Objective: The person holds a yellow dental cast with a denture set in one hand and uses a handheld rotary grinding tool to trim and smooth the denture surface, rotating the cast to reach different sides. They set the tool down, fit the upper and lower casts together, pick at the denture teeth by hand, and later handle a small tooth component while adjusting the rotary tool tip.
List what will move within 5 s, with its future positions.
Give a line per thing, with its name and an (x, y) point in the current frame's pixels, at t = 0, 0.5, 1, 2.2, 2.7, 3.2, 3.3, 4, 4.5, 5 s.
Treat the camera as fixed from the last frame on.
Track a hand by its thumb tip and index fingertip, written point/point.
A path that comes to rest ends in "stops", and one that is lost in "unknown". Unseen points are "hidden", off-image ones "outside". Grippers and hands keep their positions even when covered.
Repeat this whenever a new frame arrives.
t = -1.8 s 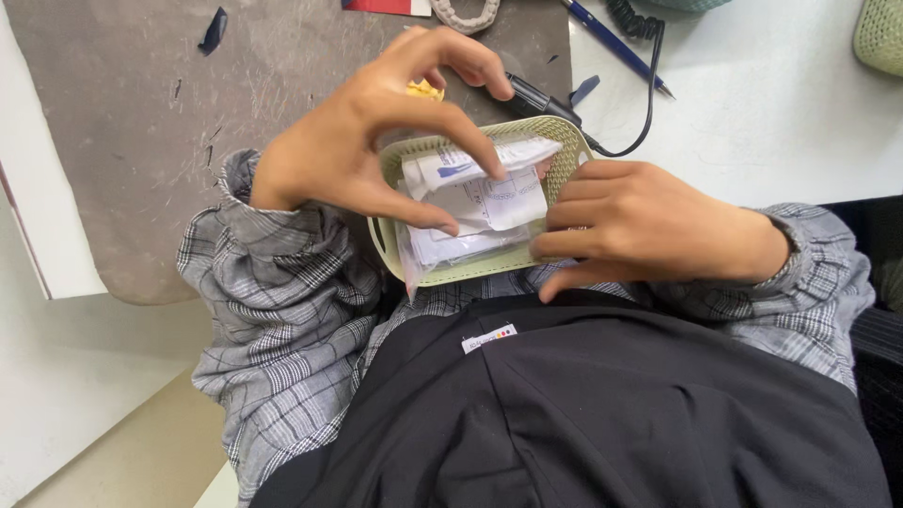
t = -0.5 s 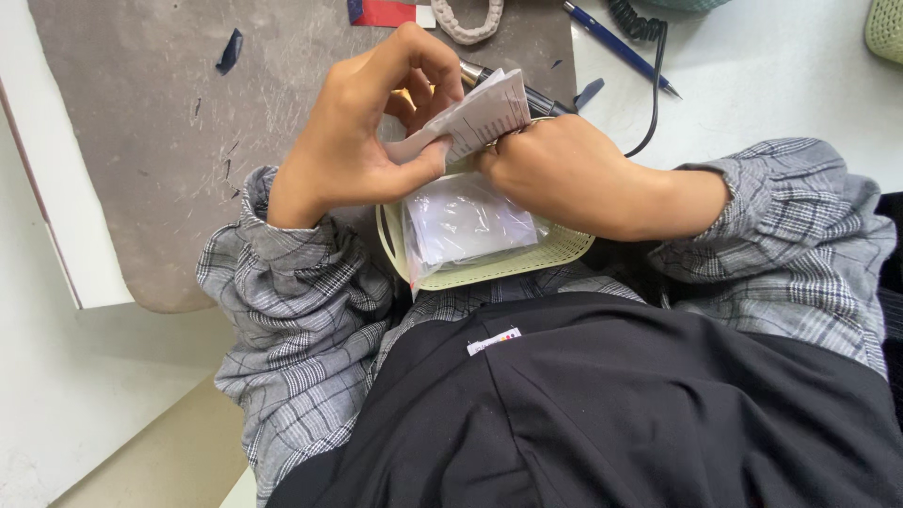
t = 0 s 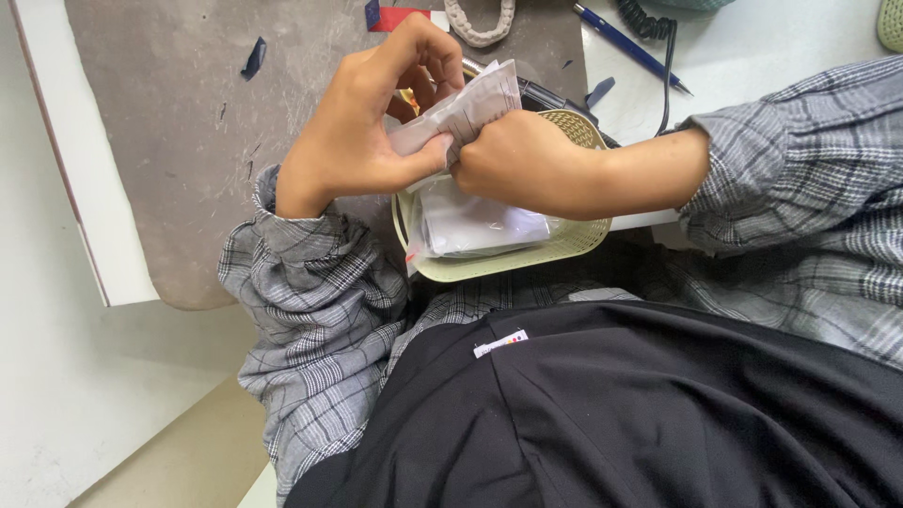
pale green woven basket: (504, 200) (504, 200) (496, 201) (868, 66) outside outside stops
white printed paper slip: (459, 116) (474, 154) (502, 195) outside outside outside outside outside outside hidden
yellow dental cast: (409, 100) (409, 100) (409, 100) (426, 103) (441, 108) (486, 99) (499, 93) (501, 84) (507, 109) (501, 108)
small ivory tooth crown: hidden hidden hidden outside outside outside outside (558, 46) (541, 73) (523, 96)
left hand: (447, 143)/(440, 78) (469, 179)/(479, 127) (451, 179)/(479, 161) (427, 155)/(417, 81) (439, 139)/(429, 92) (476, 129)/(485, 78) (488, 128)/(501, 73) (504, 123)/(491, 46) (507, 146)/(499, 74) (505, 142)/(494, 74)
right hand: (498, 170)/(502, 172) (552, 210)/(532, 188) (524, 261)/(525, 240) outside outside outside outside (564, 62)/(569, 33) (550, 89)/(565, 62) (537, 102)/(546, 89)

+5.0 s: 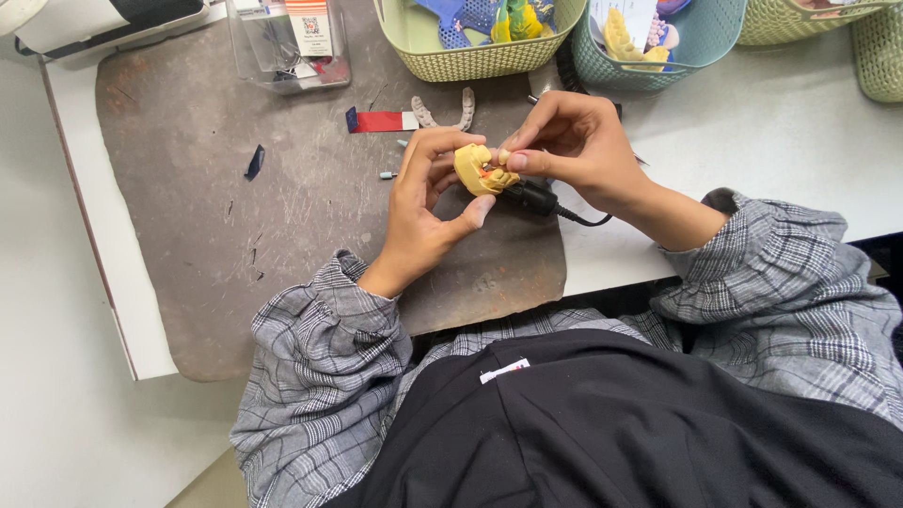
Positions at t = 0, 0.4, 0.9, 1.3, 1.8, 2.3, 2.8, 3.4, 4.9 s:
small ivory tooth crown: (504, 157) (500, 162) (495, 164) (491, 163) (496, 167) (495, 175) (490, 165) (492, 192) (496, 207)
left hand: (490, 200)/(474, 142) (494, 204)/(477, 146) (494, 203)/(474, 146) (494, 203)/(467, 146) (494, 203)/(477, 145) (493, 202)/(476, 152) (497, 205)/(464, 153) (493, 202)/(467, 182) (500, 207)/(467, 195)
right hand: (518, 162)/(525, 149) (513, 165)/(516, 155) (512, 162)/(509, 157) (513, 164)/(507, 154) (513, 169)/(510, 152) (511, 177)/(514, 160) (503, 195)/(502, 161) (500, 202)/(505, 170) (494, 218)/(507, 190)

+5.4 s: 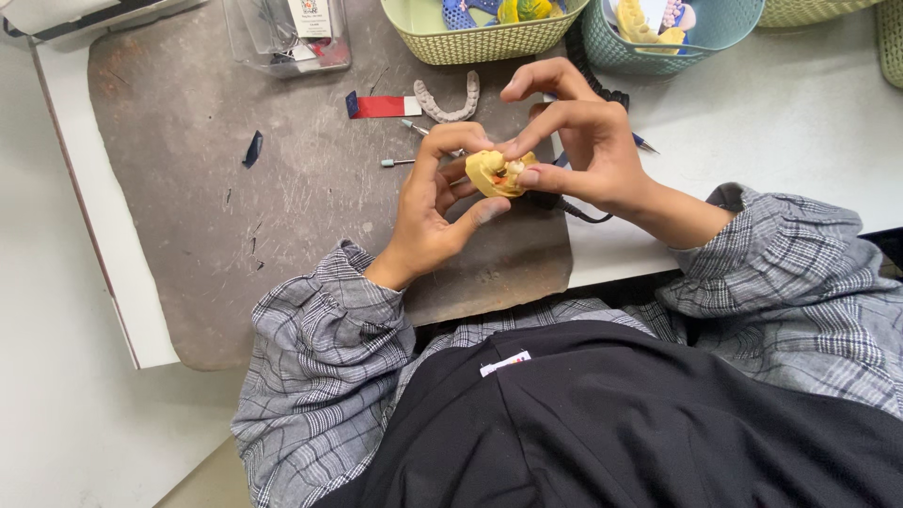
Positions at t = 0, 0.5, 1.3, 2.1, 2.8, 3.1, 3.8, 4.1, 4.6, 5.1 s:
small ivory tooth crown: (515, 168) (514, 157) (508, 153) (499, 159) (485, 165) (486, 168) (482, 167) (483, 173) (478, 182) (487, 166)
left hand: (504, 207)/(482, 145) (504, 195)/(477, 136) (502, 186)/(478, 135) (507, 192)/(470, 142) (508, 203)/(460, 156) (509, 202)/(462, 146) (507, 212)/(470, 155) (510, 221)/(469, 163) (470, 177)/(464, 166) (476, 170)/(466, 154)
right hand: (524, 181)/(519, 157) (527, 169)/(516, 150) (524, 154)/(503, 148) (511, 161)/(510, 145) (503, 194)/(494, 149) (503, 184)/(498, 149) (515, 194)/(510, 136) (517, 204)/(508, 139) (519, 190)/(499, 134) (502, 203)/(484, 118)

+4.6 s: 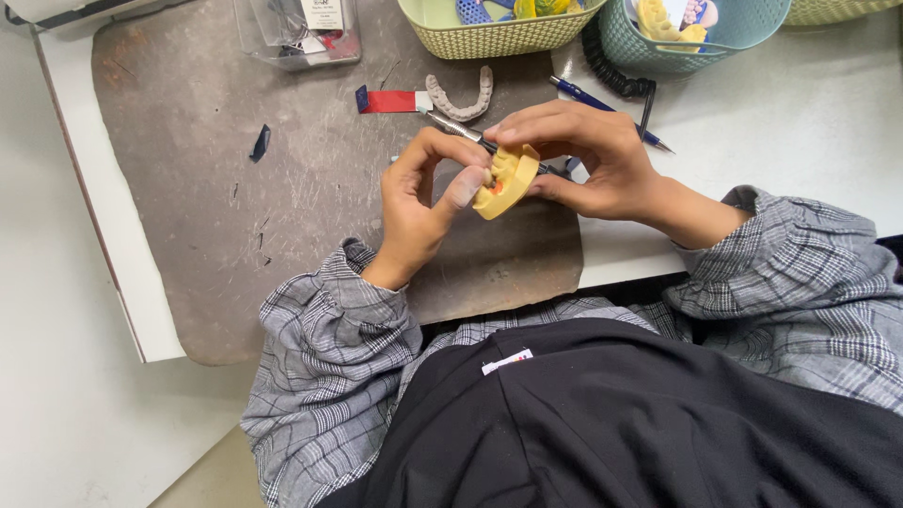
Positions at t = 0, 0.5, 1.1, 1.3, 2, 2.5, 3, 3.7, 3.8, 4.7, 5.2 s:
yellow dental cast: (506, 181) (515, 158) (522, 158) (522, 159) (530, 156) (529, 152) (532, 145) (552, 145) (554, 148) (491, 147) (493, 154)
small ivory tooth crown: (488, 178) (497, 161) (500, 159) (500, 160) (513, 157) (512, 154) (512, 149) hidden hidden (507, 142) (511, 147)
left hand: (479, 173)/(473, 162) (485, 166)/(475, 149) (487, 165)/(479, 151) (487, 165)/(479, 149) (483, 168)/(494, 152) (492, 177)/(495, 150) (499, 184)/(493, 146) (516, 181)/(515, 140) (519, 185)/(519, 139) (478, 151)/(484, 123) (483, 154)/(490, 124)
right hand: (530, 187)/(511, 130) (512, 200)/(496, 113) (516, 199)/(504, 115) (517, 202)/(503, 119) (523, 206)/(515, 113) (521, 205)/(524, 109) (519, 201)/(535, 103) (505, 173)/(529, 91) (503, 177)/(526, 92) (516, 151)/(513, 133) (519, 151)/(517, 140)

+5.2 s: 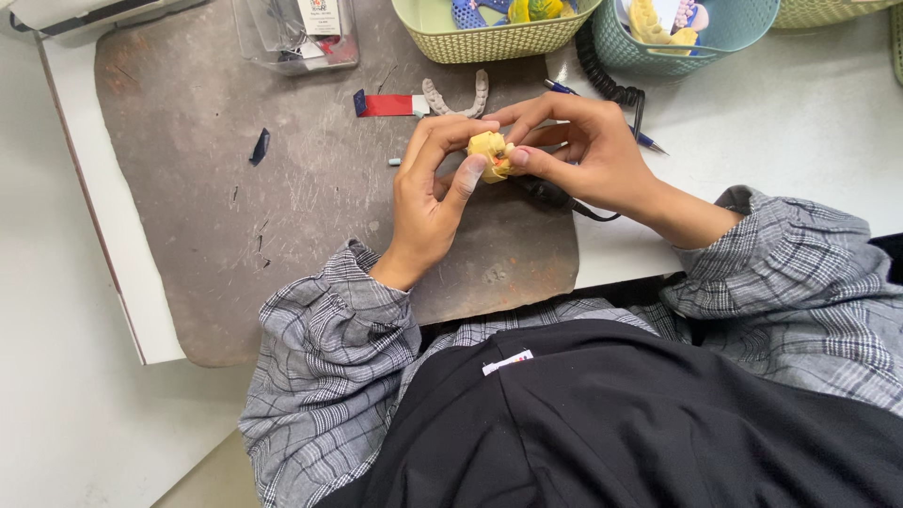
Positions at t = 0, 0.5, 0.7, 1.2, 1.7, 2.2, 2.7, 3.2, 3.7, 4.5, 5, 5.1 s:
yellow dental cast: (491, 157) (494, 156) (494, 158) (494, 160) (491, 163) (493, 164) (466, 165) (478, 177) (500, 187) (497, 208) (465, 193) (465, 193)
small ivory tooth crown: (509, 150) (509, 149) (509, 152) (510, 149) (519, 138) (520, 146) (527, 143) (588, 141) (566, 152) (508, 192) (492, 210) (489, 211)
left hand: (481, 157)/(488, 127) (484, 157)/(487, 125) (485, 159)/(488, 127) (481, 155)/(486, 126) (471, 157)/(478, 127) (474, 158)/(481, 129) (431, 139)/(462, 119) (455, 146)/(486, 132) (496, 177)/(508, 163) (509, 185)/(500, 168) (317, 66)/(314, 51) (290, 63)/(289, 40)
right hand: (517, 154)/(515, 143) (518, 151)/(512, 145) (517, 156)/(511, 149) (518, 151)/(512, 148) (533, 134)/(506, 140) (536, 142)/(512, 147) (539, 140)/(513, 155) (594, 141)/(570, 153) (577, 155)/(555, 154) (513, 198)/(513, 181) (498, 218)/(495, 203) (494, 219)/(489, 203)

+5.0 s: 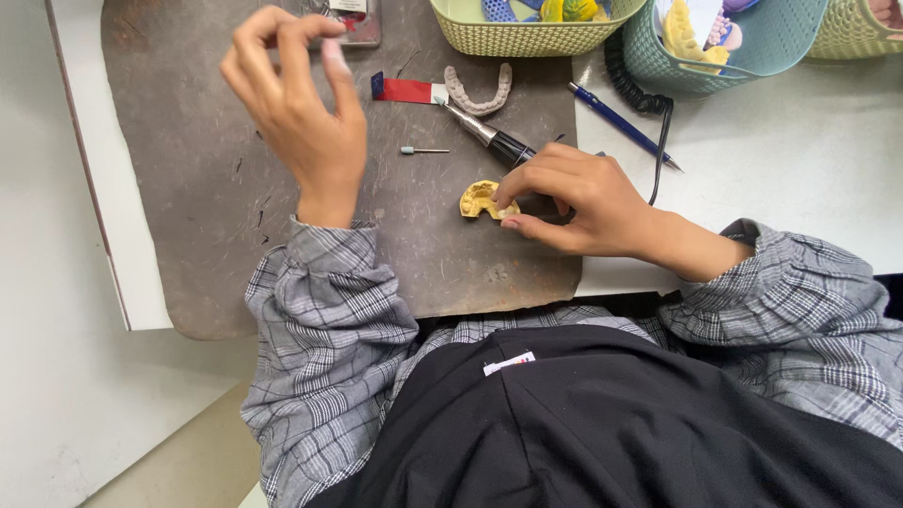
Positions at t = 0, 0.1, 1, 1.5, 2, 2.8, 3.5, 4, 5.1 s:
orange and white carton: (348, 6) (348, 6) (348, 6) (345, 22) (352, 9) outside (222, 8) outside outside
clear plastic box of burs: (339, 21) (339, 21) (334, 42) (342, 41) (353, 35) (334, 15) stops
left hand: (340, 46)/(338, 31) (311, 40)/(313, 16) (324, 49)/(318, 18) (366, 8)/outside (371, 5)/outside outside outside (350, 27)/(328, 21) (495, 203)/(482, 178)

